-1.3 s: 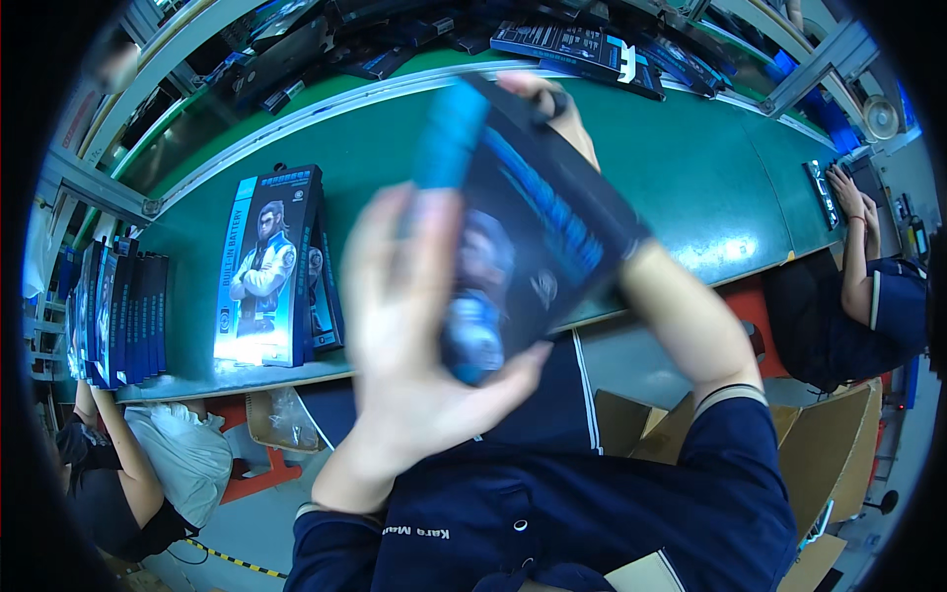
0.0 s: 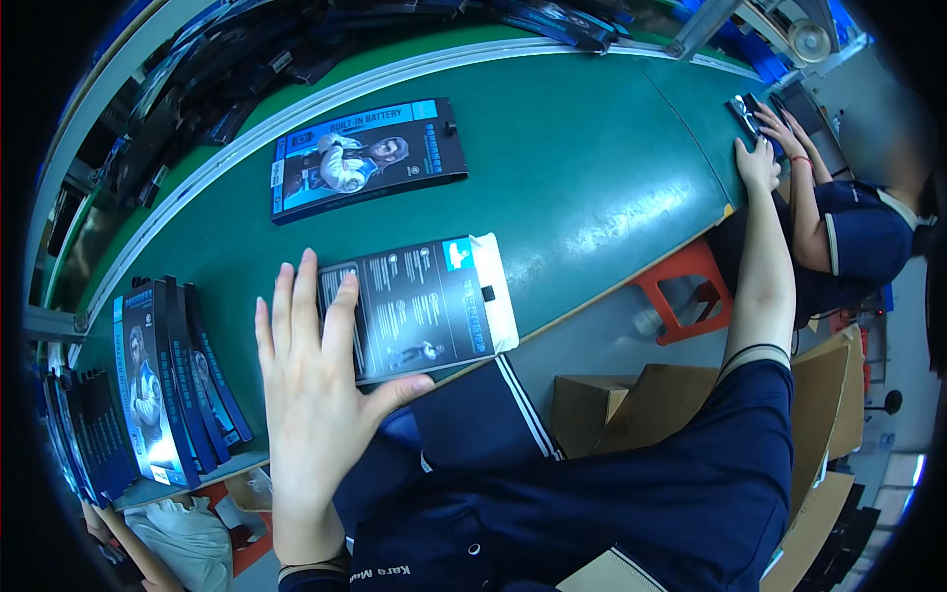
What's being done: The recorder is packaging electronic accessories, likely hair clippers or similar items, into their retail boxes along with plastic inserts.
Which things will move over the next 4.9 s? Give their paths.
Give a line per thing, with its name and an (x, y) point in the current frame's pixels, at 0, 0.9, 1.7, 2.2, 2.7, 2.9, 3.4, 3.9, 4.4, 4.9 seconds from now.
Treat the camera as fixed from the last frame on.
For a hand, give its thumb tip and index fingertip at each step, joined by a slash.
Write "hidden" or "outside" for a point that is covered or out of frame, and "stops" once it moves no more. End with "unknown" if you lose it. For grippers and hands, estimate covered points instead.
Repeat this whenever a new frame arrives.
blue and black battery retail box: (411, 311) (388, 358) (369, 439) (368, 425) (325, 356) (277, 415) (299, 414) (333, 358) (133, 430) (133, 430)
black plastic tray with bagged battery: (746, 121) (711, 206) (590, 306) (521, 228) (300, 308) (264, 394) hidden hidden hidden hidden
small bunch of battery boxes: hidden (707, 142) (707, 142) (707, 142) (707, 142) (707, 142) (707, 142) (707, 142) (669, 123) (556, 208)
left hand: (414, 376)/(347, 278) (468, 392)/(476, 304) (469, 458)/(291, 272) (493, 400)/(174, 248) (458, 376)/(170, 300) (296, 478)/(180, 356) (236, 410)/(180, 383) (392, 467)/(234, 350) (161, 422)/(102, 383) (488, 368)/(428, 276)
right hand: (742, 142)/(765, 141) (735, 231)/(746, 217) (718, 302)/(777, 161) (740, 226)/outside (402, 264)/(365, 74) (343, 370)/(301, 232) (341, 392)/(401, 345) (514, 169)/(538, 113) (690, 143)/(714, 137) (618, 222)/(631, 189)

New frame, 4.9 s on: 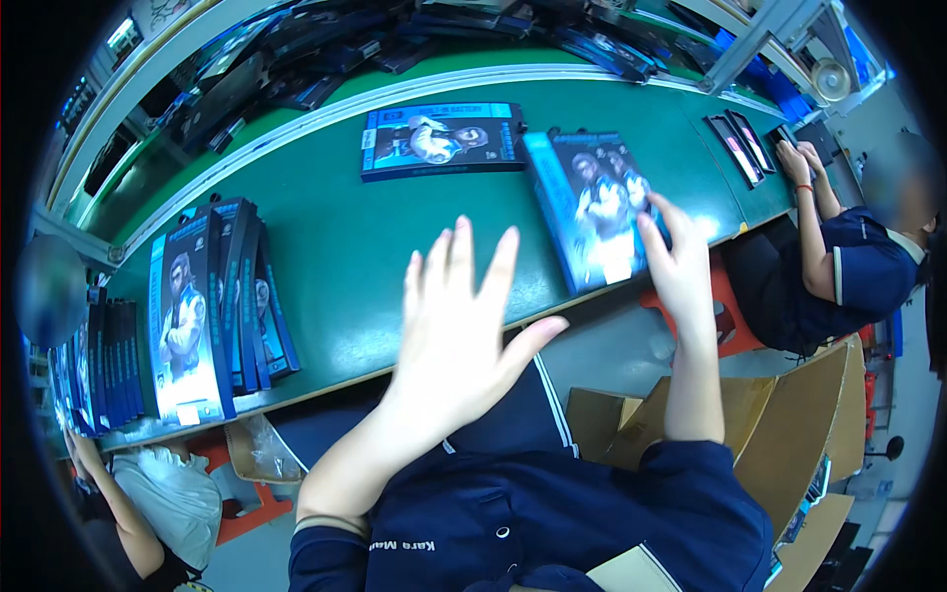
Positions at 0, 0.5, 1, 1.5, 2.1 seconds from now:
small bunch of battery boxes: (595, 207) (452, 242) (188, 301) (90, 317) (92, 327)
stack of battery boxes: (225, 314) (225, 314) (227, 258) (141, 314) (127, 328)
blue and black battery retail box: (442, 141) (442, 141) (442, 141) (442, 141) (415, 156)
left hand: (537, 323)/(498, 237) (439, 406)/(317, 238) (164, 364)/(151, 288) (89, 347)/(79, 338) (406, 239)/(396, 141)
right hand: (645, 223)/(656, 199) (608, 369)/(592, 237) (247, 352)/(264, 272) (175, 344)/(171, 284) (460, 185)/(462, 125)

